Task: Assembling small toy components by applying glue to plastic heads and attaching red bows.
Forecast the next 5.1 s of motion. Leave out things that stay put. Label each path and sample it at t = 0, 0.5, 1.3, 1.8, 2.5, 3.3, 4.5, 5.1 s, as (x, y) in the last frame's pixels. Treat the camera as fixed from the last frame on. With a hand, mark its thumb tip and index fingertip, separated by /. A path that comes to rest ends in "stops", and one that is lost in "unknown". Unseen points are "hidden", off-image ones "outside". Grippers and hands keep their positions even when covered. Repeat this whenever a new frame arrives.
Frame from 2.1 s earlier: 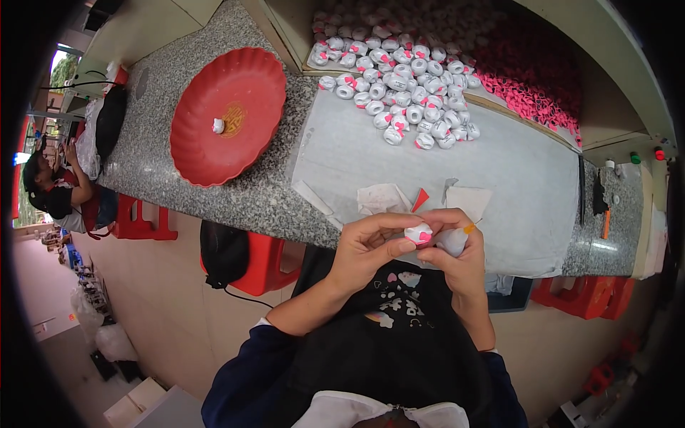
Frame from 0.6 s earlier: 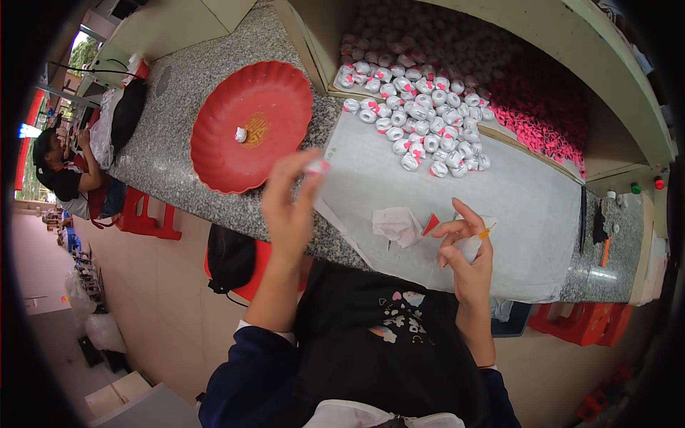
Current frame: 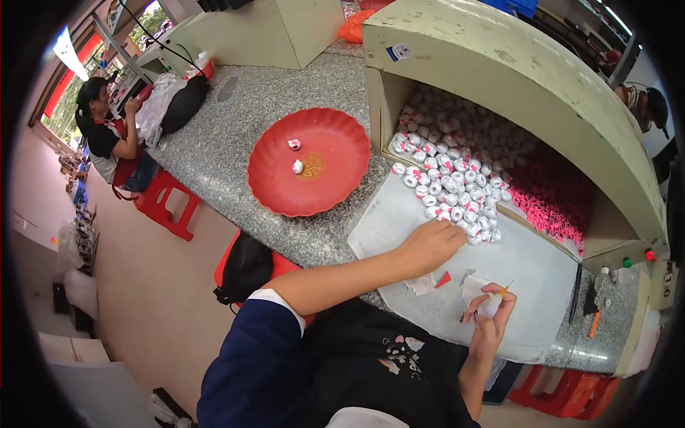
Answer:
translucent glue bottle with orange nozzle: (490, 305) (511, 311) (472, 335) (474, 336) (513, 262) (532, 209) (537, 234) (470, 305)
white plastic kitty head: (450, 251) (436, 275) (441, 283) (440, 283) (442, 285) (425, 267) (432, 270) (442, 284)
small pink-red bow piece: hidden hidden hidden hidden hidden hidden (520, 223) (436, 295)
left hand: (450, 250)/(460, 240) (429, 287)/(436, 266) (431, 297)/(435, 274) (430, 297)/(437, 274) (432, 302)/(443, 280) (415, 282)/(419, 255) (423, 284)/(426, 260) (427, 297)/(438, 280)
right hand: (482, 313)/(500, 287) (510, 315)/(521, 304) (449, 346)/(486, 336) (452, 346)/(486, 337) unknown

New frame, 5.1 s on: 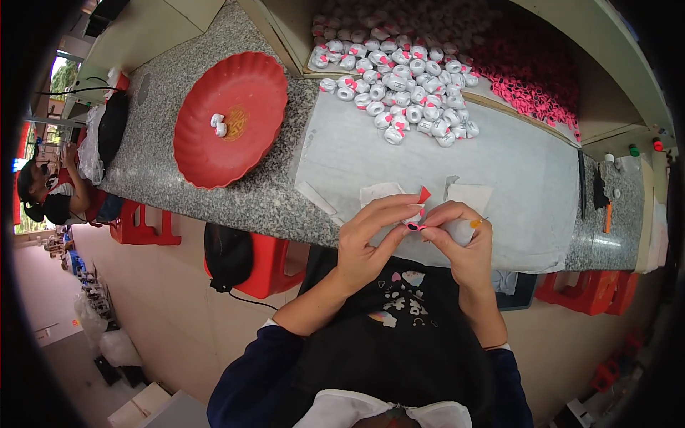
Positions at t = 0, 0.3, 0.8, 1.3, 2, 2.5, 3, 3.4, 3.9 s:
translucent glue bottle with orange nozzle: (461, 231) (458, 231) (456, 239) (453, 234) (477, 218) (495, 220) (484, 269) (473, 275) (475, 275)
white plastic kitty head: (413, 217) (410, 219) (420, 232) (419, 228) (244, 89) stops
white plastic kitty head: (393, 135) (393, 135) (393, 135) (393, 135) (393, 135) (403, 173) (414, 212) stops
small pink-red bow piece: (415, 227) (414, 228) (423, 240) (422, 236) hidden hidden hidden hidden hidden
left hand: (405, 231)/(411, 208) (408, 234)/(411, 208) (411, 246)/(420, 224) (413, 243)/(418, 219) (339, 144)/(343, 124) (405, 186)/(409, 166) (415, 229)/(410, 193) (417, 233)/(413, 199) (415, 234)/(413, 200)
right hand: (424, 233)/(429, 226) (423, 231)/(441, 222) (418, 246)/(427, 220) (423, 240)/(425, 216) (449, 221)/(459, 188) (491, 232)/(499, 213) (462, 290)/(502, 261) (443, 295)/(490, 271) (446, 292)/(492, 272)

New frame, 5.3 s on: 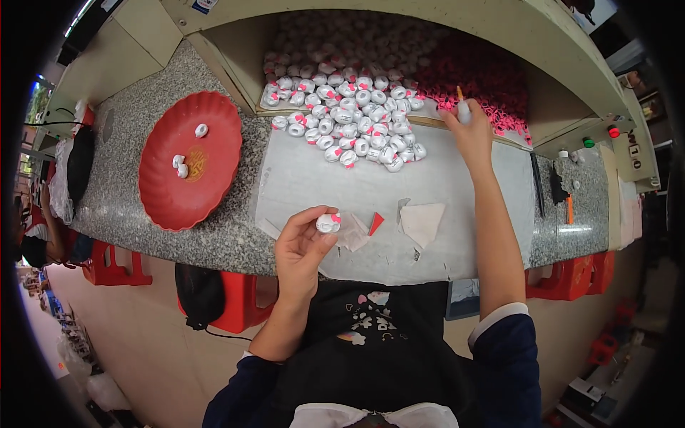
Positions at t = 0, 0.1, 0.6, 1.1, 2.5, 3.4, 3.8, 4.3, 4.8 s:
translucent glue bottle with orange nozzle: (463, 110) (451, 107) (454, 206) (412, 246) (405, 253) (423, 229) (434, 231) (433, 278) (423, 285)
white plastic kitty head: (329, 224) (329, 223) (349, 227) (361, 241) (370, 252) (177, 143) stops
white plastic kitty head: (348, 158) (348, 158) (348, 158) (348, 158) (348, 158) (348, 158) (355, 184) (359, 231) (360, 235)
small pink-red bow piece: hidden hidden (407, 204) (367, 247) (375, 259) hidden hidden hidden hidden
left hand: (335, 240)/(322, 209) (336, 239)/(323, 208) (354, 242)/(348, 212) (361, 255)/(363, 233) unknown
right hand: (447, 114)/(457, 114) (438, 106)/(454, 105) (418, 209)/(425, 203) (377, 250)/(383, 242) (375, 261)/(373, 238) (413, 244)/(422, 205) (431, 244)/(431, 218) (407, 296)/(447, 272) (395, 301)/(435, 279)

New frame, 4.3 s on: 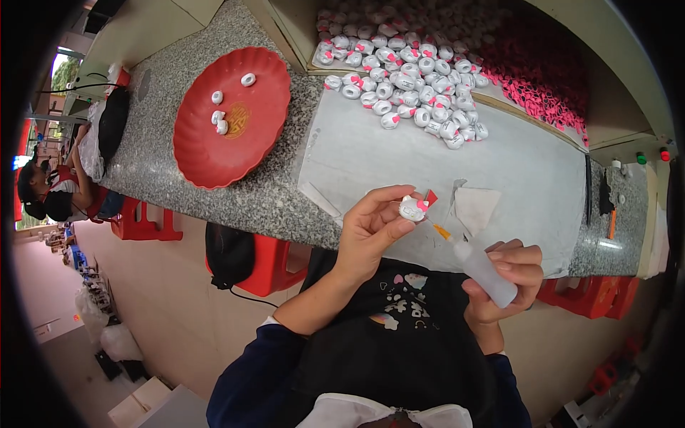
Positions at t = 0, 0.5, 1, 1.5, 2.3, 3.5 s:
translucent glue bottle with orange nozzle: (485, 273) (473, 279) (475, 277) (475, 277) (477, 272) (509, 186)
left hand: (411, 224)/(406, 189) (411, 230)/(409, 192) (411, 231)/(408, 193) (410, 232)/(411, 196) (413, 230)/(417, 202) (407, 218)/(403, 182)
right hand: (455, 289)/(499, 269) (441, 291)/(487, 275) (446, 288)/(489, 274) (444, 288)/(488, 274) (448, 282)/(489, 266) (482, 185)/(482, 182)

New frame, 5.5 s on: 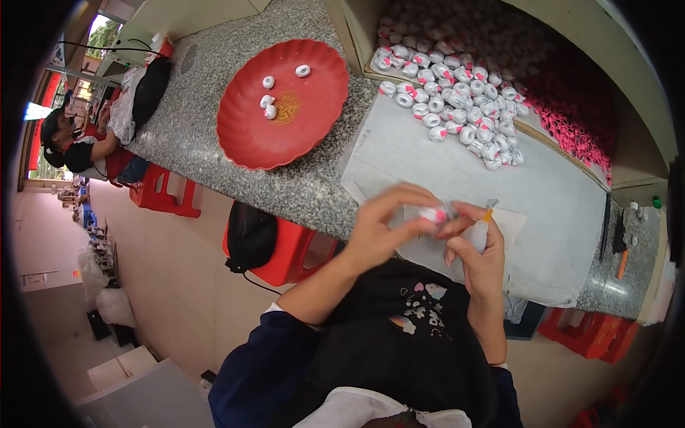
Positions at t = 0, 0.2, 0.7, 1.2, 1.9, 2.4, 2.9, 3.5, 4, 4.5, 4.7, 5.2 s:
translucent glue bottle with orange nozzle: (476, 234) (507, 232) (511, 244) (530, 280) (506, 294) (505, 293) (501, 294) (531, 266) (541, 107) (540, 217) (505, 248) (496, 250)
white plastic kitty head: (432, 216) (313, 109) (320, 68) stops
white plastic kitty head: (437, 134) (437, 134) (438, 149) (453, 225) (454, 228) (455, 228) (454, 231) (441, 214) (428, 204) (441, 206) (447, 216) (456, 229)
small pink-red bow piece: hidden hidden hidden hidden hidden hidden hidden hidden hidden (502, 201) (459, 238) (452, 238)
left hand: (424, 221)/(426, 201) (342, 115)/(333, 93) (438, 161)/(444, 145) (454, 244)/(458, 211) (456, 247)/(456, 211) (454, 249)/(453, 210) (453, 250)/(455, 213) (441, 232)/(439, 199) (428, 221)/(423, 189) (440, 224)/(435, 193) (443, 232)/(442, 204) (450, 244)/(455, 220)
right hand: (457, 241)/(460, 214) (483, 233)/(490, 202) (509, 253)/(517, 226) (521, 287)/(545, 272) (477, 308)/(518, 290) (475, 306)/(518, 292) (473, 306)/(516, 292) (518, 269)/(542, 260) (538, 109)/(543, 99) (509, 205)/(513, 200) (468, 244)/(478, 238) (461, 243)/(470, 237)

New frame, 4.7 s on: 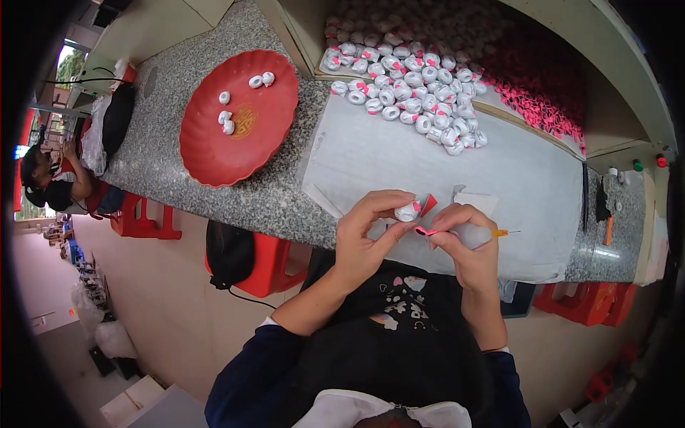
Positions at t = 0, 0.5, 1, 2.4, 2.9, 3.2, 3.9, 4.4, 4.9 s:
translucent glue bottle with orange nozzle: (474, 235) (465, 238) (459, 244) (476, 233) (496, 234) (495, 270) (475, 286) (474, 287) (467, 286)
white plastic kitty head: (407, 211) (415, 223) (419, 239) (271, 95) stops
white plastic kitty head: hidden hidden hidden hidden (405, 181) (417, 221) stops
small pink-red bow piece: (424, 231) (416, 231) (421, 247) hidden hidden hidden hidden hidden hidden
left hand: (407, 227)/(402, 199) (415, 238)/(417, 213) (409, 253)/(420, 229) (395, 101)/(408, 88) (409, 194)/(406, 168) (415, 238)/(409, 206) (416, 240)/(415, 205) (419, 243)/(415, 207) (417, 242)/(419, 215)
right hand: (434, 236)/(443, 228) (427, 235)/(435, 228) (421, 250)/(427, 226) (465, 247)/(476, 216) (488, 247)/(499, 219) (484, 277)/(515, 266) (446, 301)/(491, 284) (447, 302)/(490, 287) (442, 298)/(483, 284)

